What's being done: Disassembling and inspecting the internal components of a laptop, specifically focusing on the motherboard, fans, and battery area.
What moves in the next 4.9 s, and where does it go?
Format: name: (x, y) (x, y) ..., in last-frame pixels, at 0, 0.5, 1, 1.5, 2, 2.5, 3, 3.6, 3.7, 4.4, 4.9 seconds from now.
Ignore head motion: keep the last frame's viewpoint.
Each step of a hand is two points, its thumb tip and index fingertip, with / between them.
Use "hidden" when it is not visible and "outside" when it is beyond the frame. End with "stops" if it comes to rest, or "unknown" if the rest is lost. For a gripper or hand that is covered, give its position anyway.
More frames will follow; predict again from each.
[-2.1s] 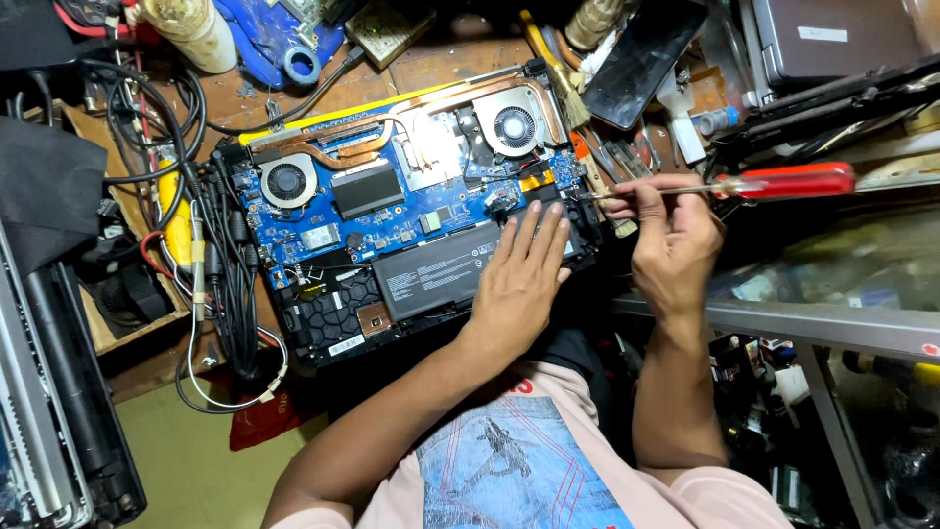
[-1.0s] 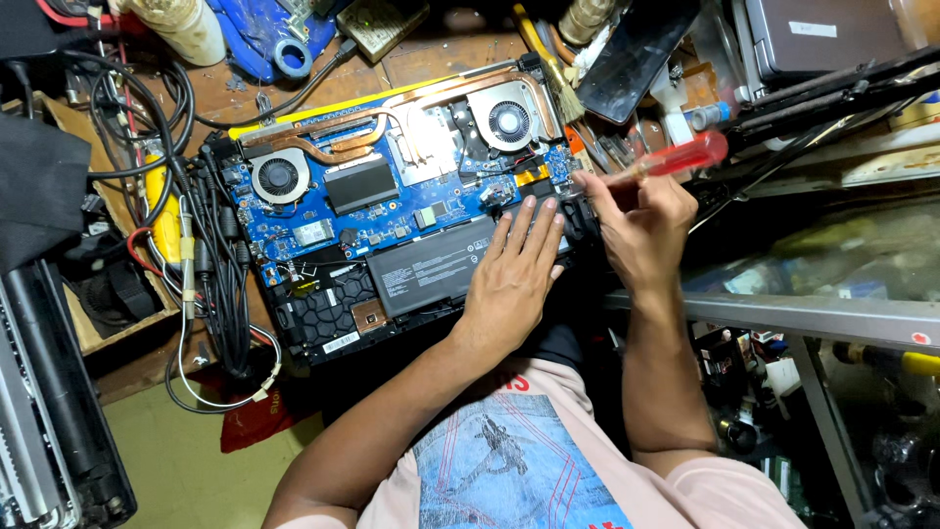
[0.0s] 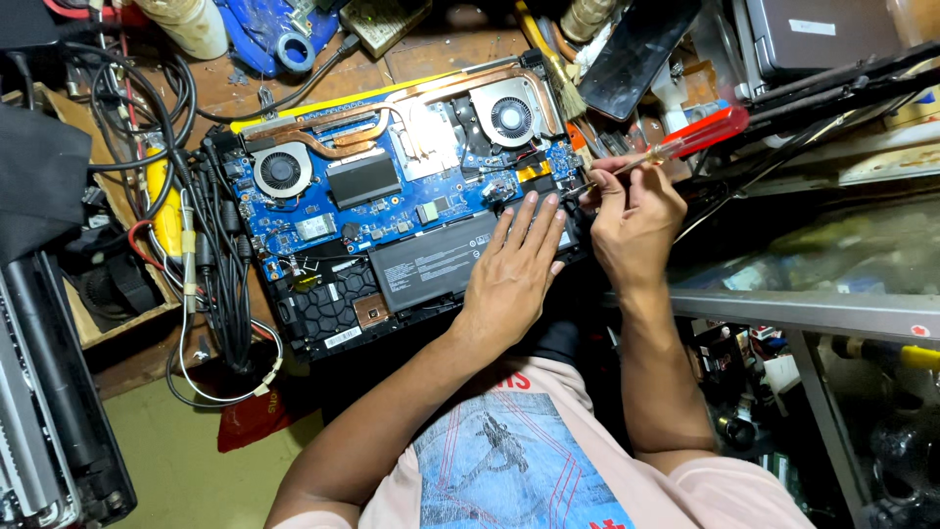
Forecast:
red-handled screwdriver: (660, 153) (667, 196) (654, 202) (699, 229) (706, 247) (700, 255) (704, 233) (628, 244) (623, 246) (616, 228) (617, 240)
left hand: (562, 264)/(561, 214) (544, 237)/(529, 224) (535, 239)/(532, 225) (546, 225)/(544, 226) (554, 230)/(550, 226) (540, 233)/(534, 228) (524, 248)/(521, 219) (516, 258)/(530, 233) (520, 254)/(539, 234) (582, 253)/(570, 243) (554, 245)/(564, 254)
right hand: (595, 164)/(593, 165) (623, 197)/(615, 196) (608, 204)/(601, 203) (659, 221)/(651, 216) (666, 235)/(659, 231) (646, 240)/(640, 237) (637, 228)/(635, 237) (563, 247)/(582, 253) (564, 251)/(571, 262) (563, 245)/(575, 252) (569, 254)/(579, 227)

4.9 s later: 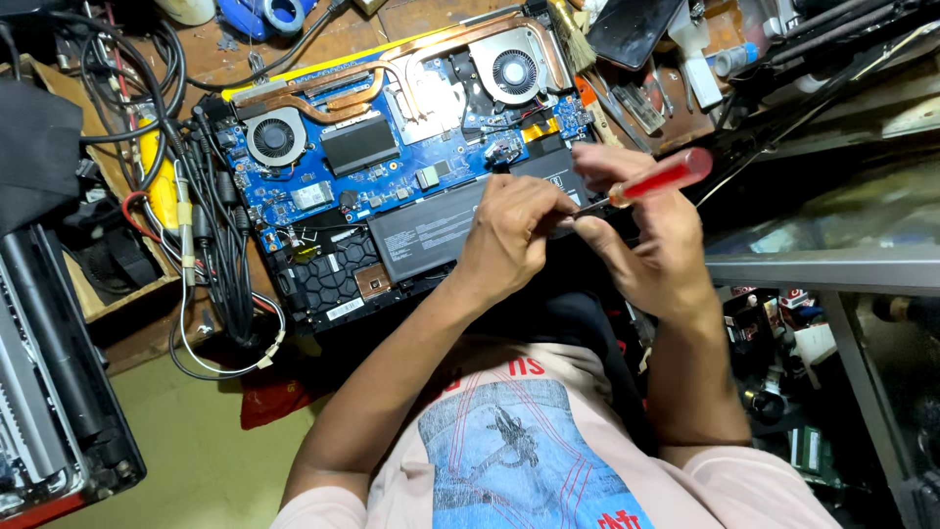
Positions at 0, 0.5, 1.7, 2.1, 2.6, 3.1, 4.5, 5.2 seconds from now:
red-handled screwdriver: (623, 194) (624, 211) (603, 197) (669, 176) (706, 187) (706, 199) (717, 254) (733, 239)
left hand: (559, 208)/(568, 216) (559, 222)/(580, 227) (551, 234)/(568, 229) (534, 214)/(544, 195) (547, 225)/(544, 222) (528, 211)/(534, 216) (517, 208)/(528, 207) (494, 207)/(513, 183)
right hand: (570, 212)/(581, 182) (577, 200)/(620, 210) (566, 222)/(583, 199) (617, 185)/(616, 187) (683, 190)/(677, 188) (688, 198)/(682, 198) (682, 239)/(671, 246) (680, 227)/(687, 223)

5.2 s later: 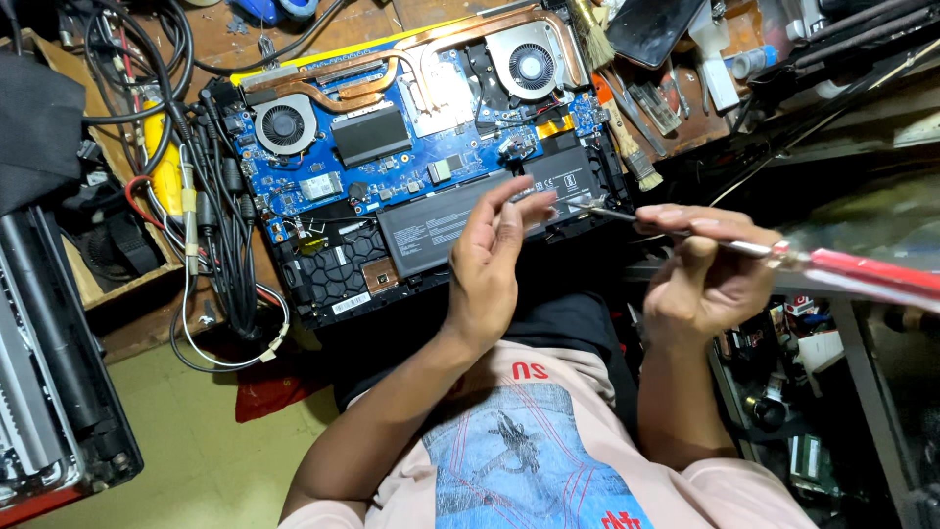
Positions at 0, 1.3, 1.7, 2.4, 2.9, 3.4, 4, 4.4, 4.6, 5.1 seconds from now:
red-handled screwdriver: (761, 251) (728, 182) (714, 184) (704, 173) (679, 169) (658, 174) (646, 175) (611, 211) (604, 217) (600, 183)
left hand: (512, 209)/(531, 185) (527, 250)/(551, 213) (521, 255)/(552, 213) (520, 259)/(549, 214) (549, 234)/(543, 194) (519, 209)/(514, 186) (516, 208)/(512, 195) (493, 242)/(490, 239) (483, 238)/(484, 240) (467, 214)/(469, 206)
right hand: (706, 238)/(712, 233) (641, 179)/(655, 192) (644, 172)/(657, 186) (639, 176)/(640, 181) (647, 174)/(643, 170) (618, 178)/(611, 172) (609, 184)/(601, 172) (579, 218)/(565, 214) (573, 223)/(559, 221) (546, 190)/(534, 190)

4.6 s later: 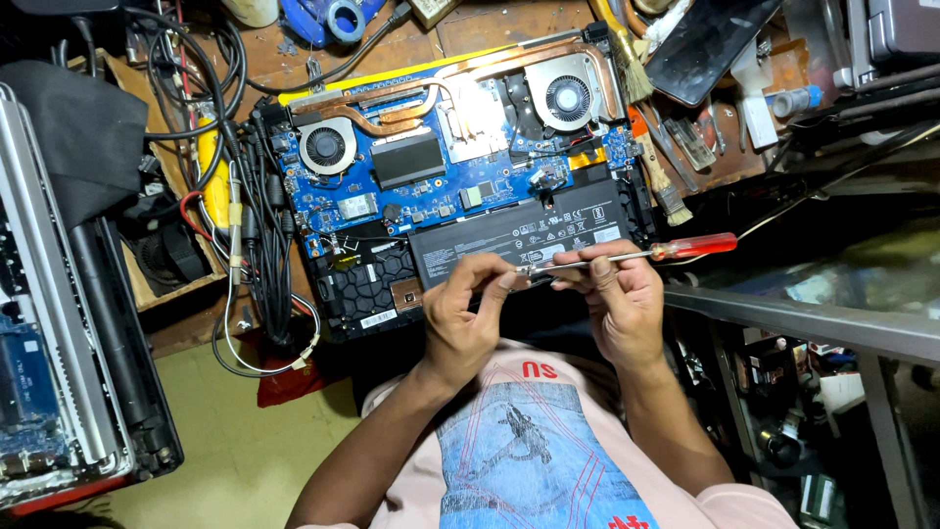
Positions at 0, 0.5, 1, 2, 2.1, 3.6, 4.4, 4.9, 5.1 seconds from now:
red-handled screwdriver: (633, 256) (633, 228) (680, 134) (655, 207) (657, 217) (611, 222) (643, 254) (666, 269) (667, 269)
left hand: (513, 273)/(514, 275) (499, 249)/(502, 242) (481, 237)/(471, 233) (513, 243)/(512, 233) (522, 248)/(518, 239) (483, 265)/(487, 258) (480, 233)/(493, 239) stops
right hand: (602, 259)/(588, 255) (578, 231)/(566, 229) (617, 165)/(595, 177) (607, 216)/(589, 221) (615, 222)/(597, 227) (571, 232)/(557, 238) (585, 247)/(568, 254) (612, 257)/(588, 259) (614, 258)/(593, 258)

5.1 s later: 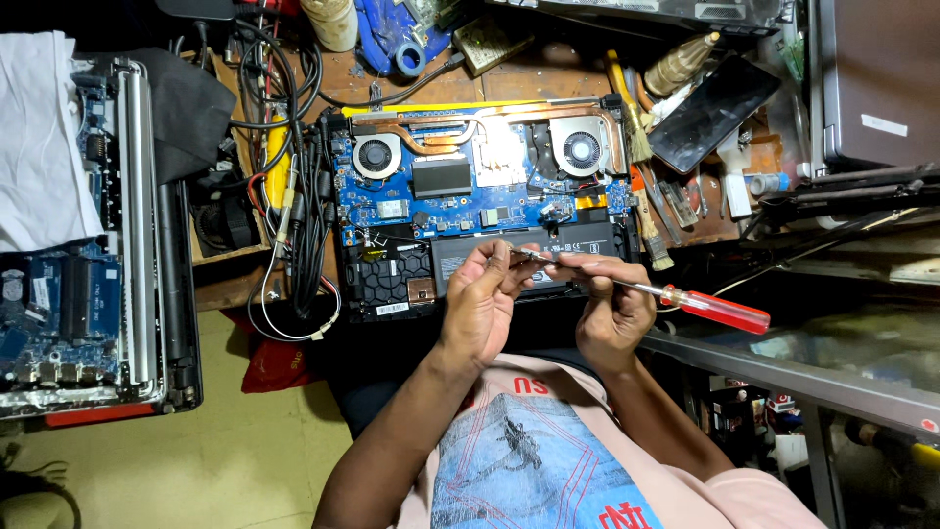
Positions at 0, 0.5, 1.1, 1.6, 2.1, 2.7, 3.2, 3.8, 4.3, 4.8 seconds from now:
red-handled screwdriver: (646, 289) (658, 270) (662, 147) (634, 139) (623, 126) (637, 131) (618, 133) (622, 122) (641, 161) (624, 185)
left hand: (502, 245)/(509, 248) (506, 245)/(508, 242) (494, 249)/(501, 241) (497, 250)/(503, 241) (499, 252)/(502, 243) (499, 253)/(502, 242) (498, 255)/(502, 245) (500, 253)/(501, 243) (484, 239)/(475, 211) (492, 235)/(492, 220)
right hand: (606, 275)/(588, 275) (609, 257)/(593, 255) (619, 150)/(607, 160) (586, 146)/(606, 172) (575, 142)/(591, 164) (572, 141)/(584, 146) (583, 155)/(578, 156) (584, 141)/(582, 151) (588, 172)/(579, 167) (575, 198)/(567, 191)

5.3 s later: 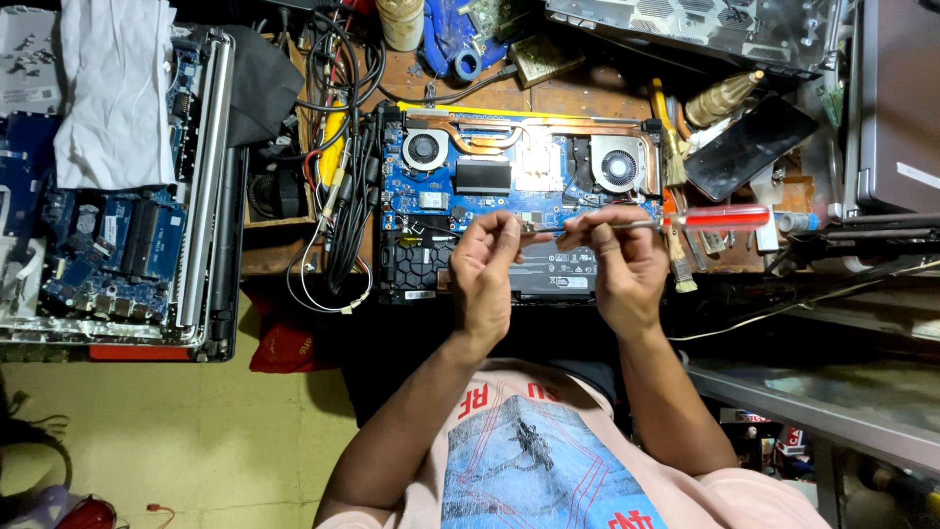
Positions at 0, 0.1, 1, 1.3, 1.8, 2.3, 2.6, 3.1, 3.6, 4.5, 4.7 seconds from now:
red-handled screwdriver: (652, 222) (648, 237) (658, 249) (666, 217) (583, 114) (553, 98) (548, 97) (549, 91) (564, 99) (539, 103) (555, 96)
left hand: (518, 222)/(521, 222) (512, 222)/(515, 221) (507, 226)/(512, 226) (495, 211)/(509, 209) (521, 216)/(502, 178) stops
right hand: (600, 223)/(590, 219) (596, 230)/(585, 228) (604, 235)/(597, 239) (605, 207)/(593, 201) (540, 130)/(535, 133) (524, 123)/(520, 126) (514, 123)/(531, 131) (508, 118)/(529, 131) (528, 115)/(537, 130) (510, 127)/(509, 131) (521, 117)/(526, 126)

